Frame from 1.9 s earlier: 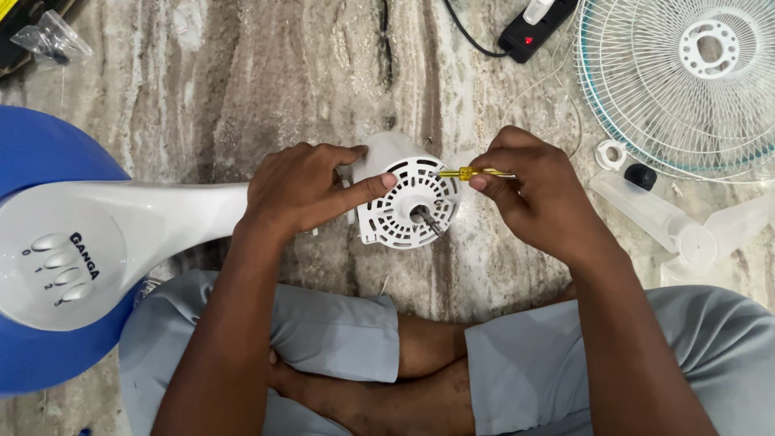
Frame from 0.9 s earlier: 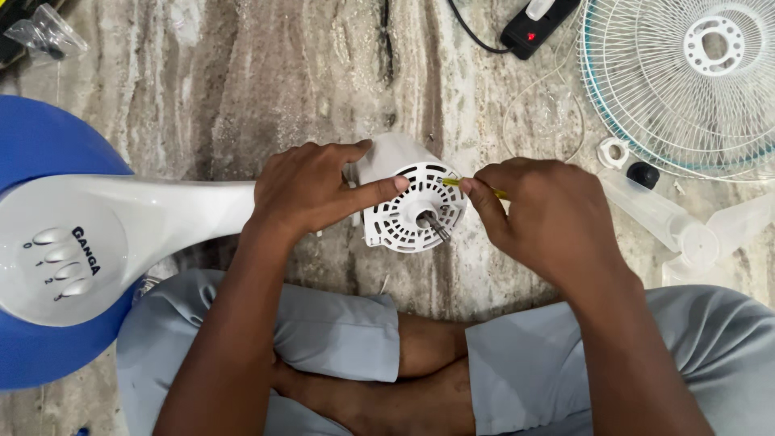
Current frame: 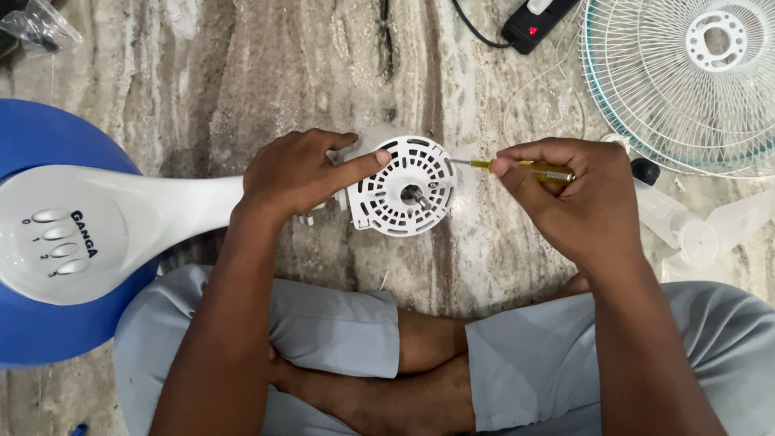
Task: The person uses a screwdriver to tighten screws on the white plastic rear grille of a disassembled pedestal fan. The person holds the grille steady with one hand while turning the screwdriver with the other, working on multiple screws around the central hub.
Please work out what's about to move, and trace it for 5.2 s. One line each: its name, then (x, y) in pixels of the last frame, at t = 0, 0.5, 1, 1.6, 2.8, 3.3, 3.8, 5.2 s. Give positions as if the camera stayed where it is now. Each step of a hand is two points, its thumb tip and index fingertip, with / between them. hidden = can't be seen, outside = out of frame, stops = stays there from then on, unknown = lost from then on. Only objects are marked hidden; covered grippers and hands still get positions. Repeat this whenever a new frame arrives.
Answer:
yellow-handled screwdriver: (506, 167) (495, 193) (493, 194) (515, 193) (457, 206) (462, 206) (459, 214) (524, 199)
left hand: (383, 166)/(346, 150) (386, 167)/(346, 151) (388, 171)/(346, 152) (381, 168)/(346, 124) (332, 243)/(341, 119) (337, 191)/(331, 169) (336, 189)/(330, 168) (394, 217)/(369, 107)
right hand: (500, 167)/(502, 162) (485, 199)/(482, 184) (481, 199)/(480, 186) (514, 192)/(506, 182) (453, 208)/(448, 204) (457, 206)/(452, 207) (453, 209)/(445, 212) (509, 158)/(524, 180)

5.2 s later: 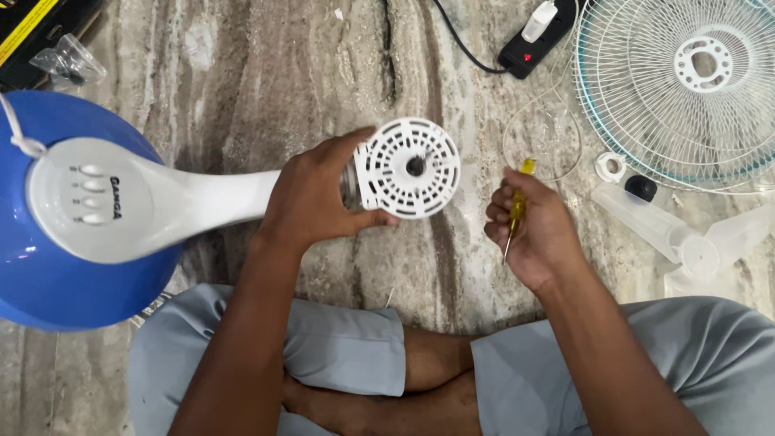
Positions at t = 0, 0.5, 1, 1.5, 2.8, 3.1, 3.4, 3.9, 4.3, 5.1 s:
yellow-handled screwdriver: (518, 208) (513, 211) (514, 176) (503, 195) (514, 197) (514, 194) (507, 193) (545, 186) (532, 192) (502, 181)
white fan body with blue base and slotted motor cover: (206, 201) (217, 214) (218, 205) (223, 210) (226, 205) (227, 208) (225, 209) stops
left hand: (397, 227)/(374, 125) (405, 219)/(365, 146) (412, 237)/(379, 157) (408, 239)/(380, 145) (414, 252)/(379, 178) (414, 248)/(378, 175) (413, 250)/(377, 173) (410, 251)/(380, 171) (396, 181)/(392, 160) (392, 179)/(387, 154)
right hand: (503, 171)/(518, 190) (492, 181)/(508, 202) (489, 176)/(485, 183) (471, 187)/(468, 217) (475, 195)/(468, 188) (477, 191)/(469, 188) (475, 189)/(472, 187) (510, 183)/(498, 160) (481, 189)/(480, 179) (476, 186)/(475, 175)

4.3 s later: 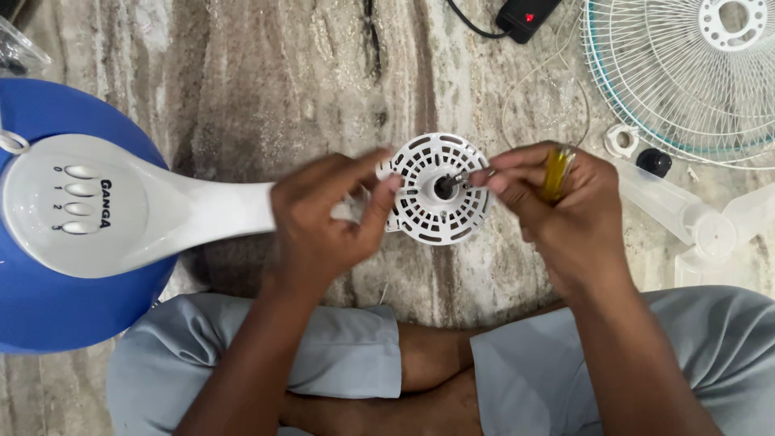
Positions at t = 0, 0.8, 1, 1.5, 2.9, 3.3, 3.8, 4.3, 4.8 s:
yellow-handled screwdriver: (553, 182) (519, 171) (522, 166) (540, 166) (519, 181) (510, 189) (514, 186) (515, 181) (513, 178)
left hand: (400, 174)/(394, 149) (395, 171)/(388, 142) (428, 222)/(416, 143) (436, 250)/(420, 134) (439, 257)/(419, 133) (437, 257)/(418, 135) (439, 256)/(420, 135) (437, 260)/(420, 132) (431, 249)/(418, 124)
right hand: (495, 180)/(493, 168) (490, 176)/(487, 163) (506, 177)/(511, 156) (519, 168)/(569, 139) (497, 191)/(531, 167) (486, 201)/(512, 172) (521, 188)/(508, 172) (507, 188)/(537, 129) (521, 178)/(513, 148)

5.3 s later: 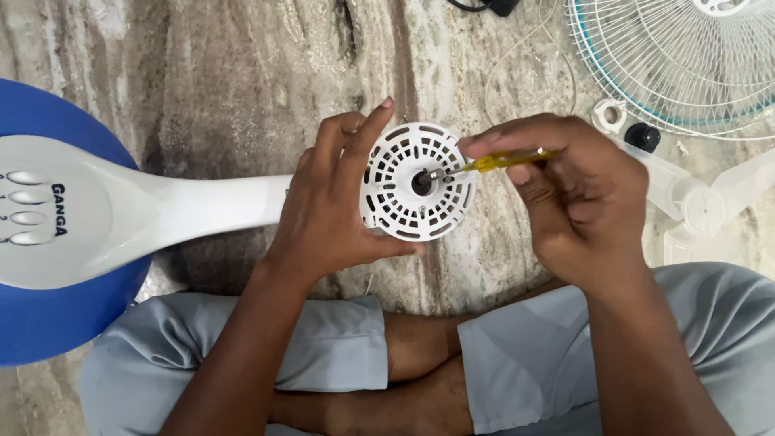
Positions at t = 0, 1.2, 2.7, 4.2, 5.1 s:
yellow-handled screwdriver: (499, 161) (477, 200) (475, 201) (480, 205) (491, 194)
white fan body with blue base and slotted motor cover: (179, 208) (185, 208) (188, 197) (189, 187) (188, 190)
left hand: (420, 257)/(385, 108) (420, 257)/(384, 111) (414, 265)/(396, 126) (406, 275)/(400, 135) (406, 264)/(400, 130)
right hand: (509, 161)/(495, 140) (426, 253)/(443, 130) (423, 273)/(453, 118) (416, 249)/(447, 133) (448, 231)/(455, 130)

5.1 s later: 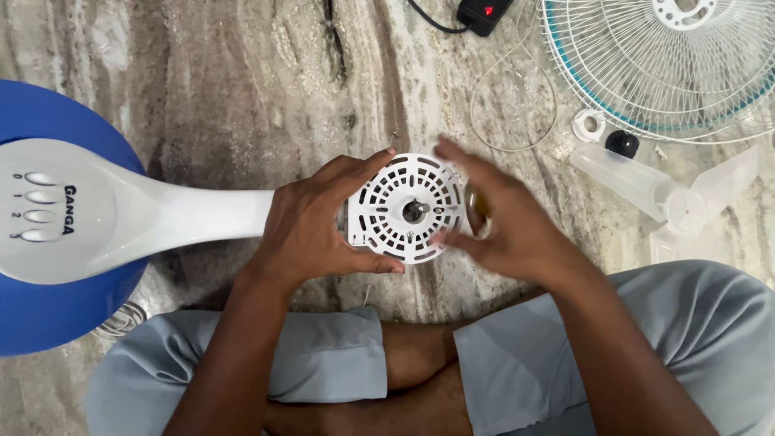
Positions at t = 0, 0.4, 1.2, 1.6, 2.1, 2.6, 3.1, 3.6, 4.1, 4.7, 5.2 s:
yellow-handled screwdriver: (478, 207) (521, 171) (501, 194) (496, 207) (518, 180) (512, 228) (515, 241) (523, 234) (505, 229) (496, 234) (479, 228)
right hand: (439, 244)/(440, 148) (518, 171)/(547, 144) (487, 199)/(510, 183) (483, 205)/(502, 196) (503, 175)/(527, 158) (499, 225)/(530, 222) (520, 229)/(546, 239) (536, 220)/(561, 232) (495, 226)/(524, 225) (491, 227)/(498, 222) (445, 206)/(485, 224)

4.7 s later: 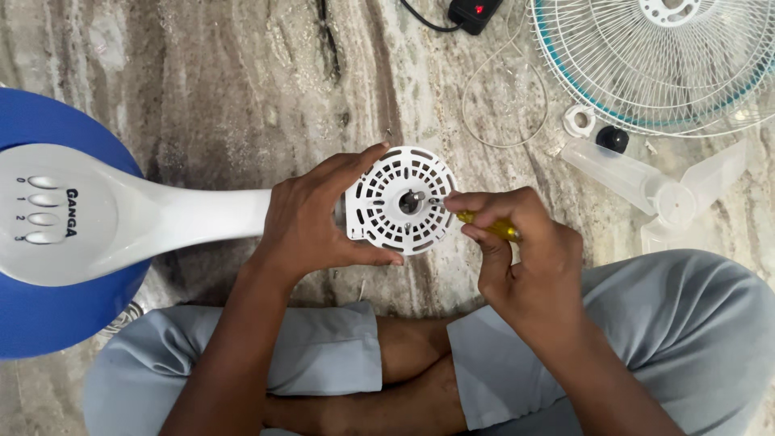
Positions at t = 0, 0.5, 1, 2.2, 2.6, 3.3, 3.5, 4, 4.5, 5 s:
yellow-handled screwdriver: (484, 223) (468, 217) (474, 199) (468, 240) (476, 239) (472, 219) (455, 218) (451, 215) (423, 207) (454, 199)
white fan body with blue base and slotted motor cover: (184, 218) (182, 218) (182, 219) (185, 219) (187, 217) (183, 223) (184, 225) (188, 231) (184, 234) (186, 237)
right hand: (480, 217)/(486, 211) (434, 196)/(474, 213) (475, 190)/(483, 171) (461, 250)/(462, 233) (456, 211)/(481, 236) (495, 246)/(484, 224) (496, 250)/(487, 236) (509, 224)/(519, 227) (460, 228)/(476, 225) (454, 215)/(478, 200)

